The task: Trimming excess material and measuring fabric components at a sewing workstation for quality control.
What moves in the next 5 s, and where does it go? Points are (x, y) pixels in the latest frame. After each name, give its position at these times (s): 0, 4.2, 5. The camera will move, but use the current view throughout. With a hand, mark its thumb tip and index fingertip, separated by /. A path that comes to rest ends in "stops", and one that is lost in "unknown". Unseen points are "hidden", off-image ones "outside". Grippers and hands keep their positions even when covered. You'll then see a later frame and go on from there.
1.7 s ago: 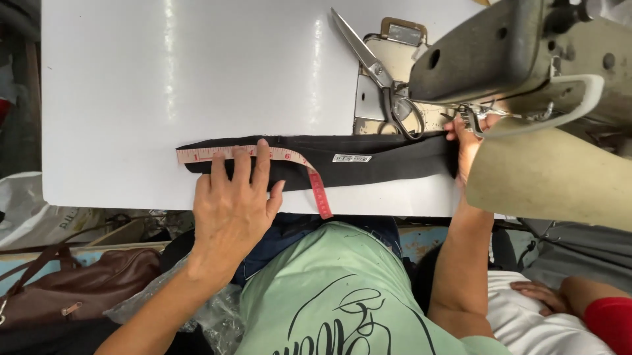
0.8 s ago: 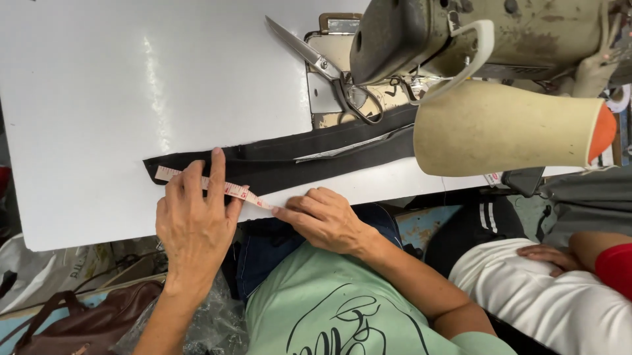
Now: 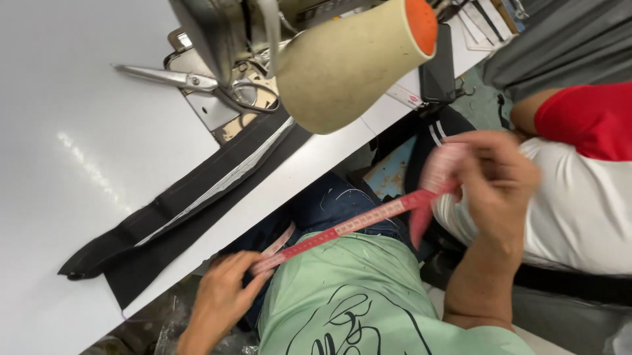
pink and red measuring tape: (360, 221) (301, 144) (410, 203)
right hand: (461, 152)/(455, 143) (327, 131)/(275, 137) (432, 213)/(413, 210)

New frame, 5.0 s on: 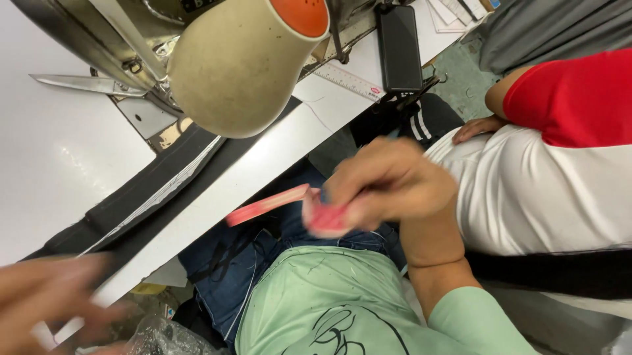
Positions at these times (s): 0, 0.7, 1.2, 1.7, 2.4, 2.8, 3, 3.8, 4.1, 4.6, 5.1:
pink and red measuring tape: (316, 209) (295, 228) (294, 229) (369, 165) (413, 115) (399, 114) stops
black fabric strip with white lining: (148, 205) (148, 205) (148, 205) (148, 205) (148, 205) (148, 205) (148, 205) (161, 217) (157, 215) (162, 215) (165, 232)
left hand: (200, 322)/(157, 244) (302, 242)/(292, 225) (294, 234)/(294, 208) (298, 203)/(291, 169) (278, 207)/(278, 185) (142, 238)/(129, 221) (75, 254)/(56, 245) (172, 223)/(141, 229) (186, 214)/(130, 185) (198, 218)/(157, 182) (189, 225)/(169, 221)
right hand: (351, 219)/(336, 215) (292, 256)/(294, 228) (308, 258)/(281, 218) (416, 122)/(404, 120) (427, 108)/(416, 109) (387, 150)/(393, 142) (327, 160)/(328, 153) (217, 167)/(217, 162) (217, 173)/(216, 150) (230, 203)/(236, 192) (237, 179)/(238, 164)

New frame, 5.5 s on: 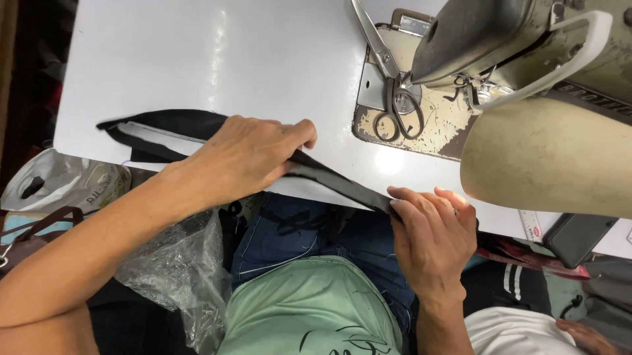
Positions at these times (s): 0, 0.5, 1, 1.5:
black fabric strip with white lining: (296, 166) (292, 115) (297, 144) (318, 140)
left hand: (292, 162)/(302, 145) (245, 74)/(270, 66) (249, 58)/(274, 60) (301, 126)/(279, 115)
right hand: (395, 209)/(396, 206) (366, 183)/(377, 202) (332, 190)/(317, 160) (340, 171)/(338, 161)

